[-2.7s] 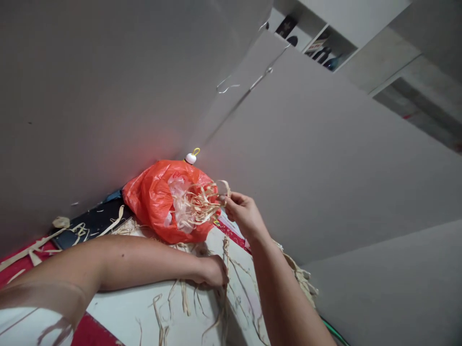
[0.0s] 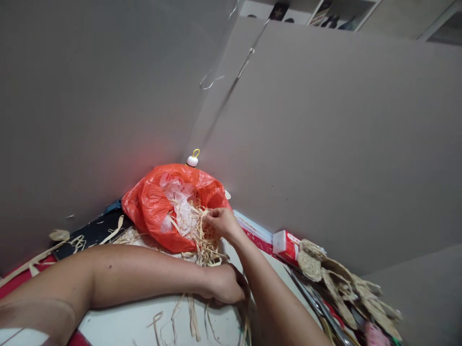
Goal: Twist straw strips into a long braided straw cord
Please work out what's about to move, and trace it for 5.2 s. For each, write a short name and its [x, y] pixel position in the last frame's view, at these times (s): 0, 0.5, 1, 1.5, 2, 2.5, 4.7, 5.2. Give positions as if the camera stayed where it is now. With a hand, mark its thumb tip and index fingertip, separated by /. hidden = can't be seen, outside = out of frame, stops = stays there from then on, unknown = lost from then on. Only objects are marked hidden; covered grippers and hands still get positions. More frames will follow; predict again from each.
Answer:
braided straw cord: hidden hidden [244, 271] [248, 269] [246, 278] [245, 263] [243, 261] [254, 264]
tangled bunch of straw strips: [205, 237] [207, 237] [207, 236] [207, 234] [207, 234] [209, 189] [205, 213] [205, 213]
thin straw strip: hidden hidden hidden hidden hidden hidden [243, 202] [272, 315]

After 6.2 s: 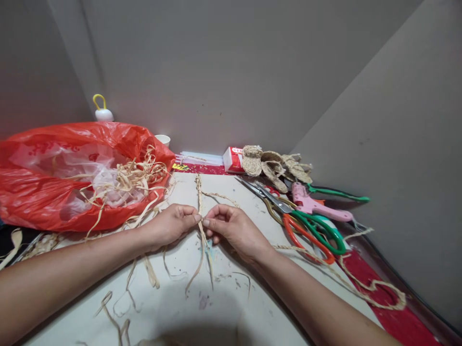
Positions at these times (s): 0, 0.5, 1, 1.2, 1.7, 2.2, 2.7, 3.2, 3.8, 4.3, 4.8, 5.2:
thin straw strip: [208, 236] [206, 230] [204, 227] [203, 227] hidden hidden hidden hidden hidden hidden hidden hidden
left hand: [209, 216]/[195, 228] [207, 218]/[194, 230] [205, 217]/[194, 228] [204, 218]/[194, 229] [201, 223]/[189, 233] [203, 222]/[198, 231] [204, 221]/[190, 233] [202, 221]/[201, 233] [204, 221]/[200, 234] [201, 218]/[198, 232] [196, 225]/[193, 234] [204, 239]/[206, 243]
right hand: [201, 220]/[208, 220] [207, 223]/[205, 228] [206, 220]/[206, 226] [202, 221]/[204, 226] [206, 225]/[212, 233] [200, 225]/[204, 240] [205, 235]/[203, 241] [187, 284]/[187, 288] [194, 227]/[206, 239] [200, 223]/[211, 234] [197, 222]/[207, 236] [198, 222]/[214, 238]

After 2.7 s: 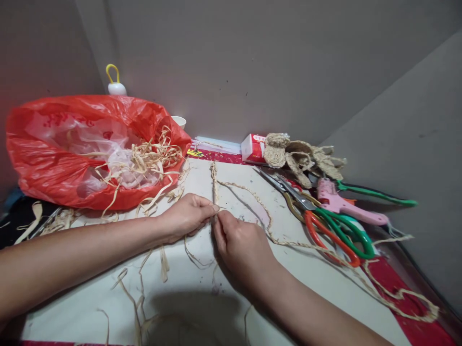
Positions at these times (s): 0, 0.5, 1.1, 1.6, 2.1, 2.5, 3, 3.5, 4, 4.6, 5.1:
left hand: [221, 209]/[206, 220] [219, 209]/[217, 221] [222, 209]/[215, 222] [219, 206]/[214, 220] [213, 212]/[209, 222] [220, 228]/[222, 231] [220, 235]/[222, 234] [218, 214]/[216, 226] [217, 215]/[216, 227] [216, 217]/[213, 226] [218, 217]/[210, 223]
right hand: [219, 223]/[216, 228] [200, 269]/[200, 272] [212, 214]/[223, 228] [218, 210]/[228, 223] [214, 210]/[224, 225] [215, 209]/[232, 227] [212, 214]/[227, 230] [216, 215]/[220, 226] [216, 217]/[221, 230] [221, 219]/[228, 234] [215, 228]/[213, 238]

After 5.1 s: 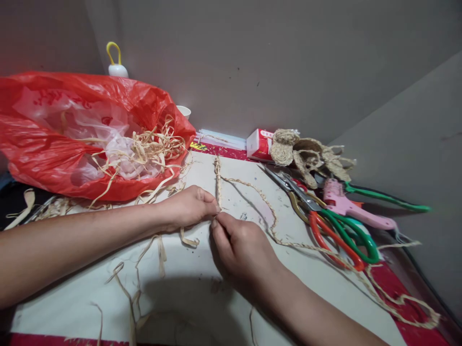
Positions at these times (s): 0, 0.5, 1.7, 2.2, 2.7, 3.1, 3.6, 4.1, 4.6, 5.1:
left hand: [220, 212]/[212, 218] [227, 212]/[224, 222] [224, 216]/[213, 225] [221, 222]/[220, 231] [221, 226]/[220, 230] [227, 212]/[218, 224] [214, 214]/[216, 226] [220, 216]/[216, 226] [223, 217]/[219, 230] [228, 216]/[220, 229]
right hand: [216, 224]/[213, 234] [213, 242]/[207, 245] [220, 211]/[234, 230] [218, 210]/[236, 230] [218, 212]/[232, 226] [221, 213]/[225, 225] [218, 217]/[221, 232] [216, 222]/[226, 238] [218, 218]/[218, 238] [220, 229]/[219, 239]

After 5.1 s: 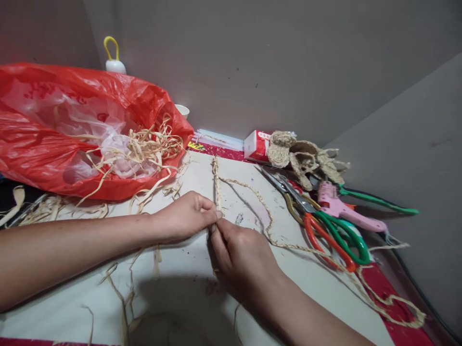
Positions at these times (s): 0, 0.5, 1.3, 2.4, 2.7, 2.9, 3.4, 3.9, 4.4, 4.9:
left hand: [224, 217]/[216, 230] [226, 215]/[220, 228] [221, 221]/[221, 234] [223, 245]/[225, 247] [215, 203]/[213, 210] [217, 215]/[214, 231] [215, 217]/[212, 232] [218, 221]/[214, 229] [220, 219]/[212, 232] [222, 217]/[214, 229]
right hand: [216, 230]/[215, 240] [233, 229]/[246, 256] [216, 215]/[228, 235] [213, 216]/[224, 236] [217, 216]/[216, 228] [217, 218]/[219, 230] [213, 221]/[216, 235] [215, 222]/[217, 236] [215, 219]/[213, 235] [218, 228]/[221, 246]

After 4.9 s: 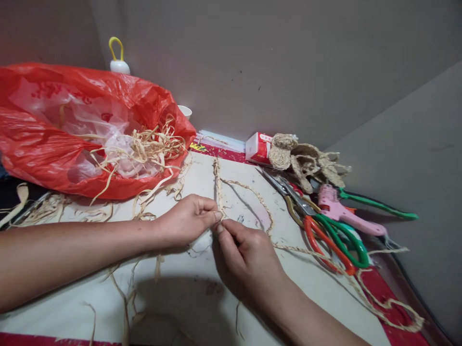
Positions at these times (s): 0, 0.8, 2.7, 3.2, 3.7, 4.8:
braided straw cord: [217, 185] [220, 186] hidden [204, 187] hidden [216, 189]
wide flat straw strip: hidden hidden [156, 200] [205, 214] [245, 206] [259, 236]
right hand: [220, 229]/[223, 246] [218, 247]/[212, 255] [164, 189]/[152, 192] [242, 214]/[210, 214] [257, 203]/[241, 209] [302, 183]/[296, 201]

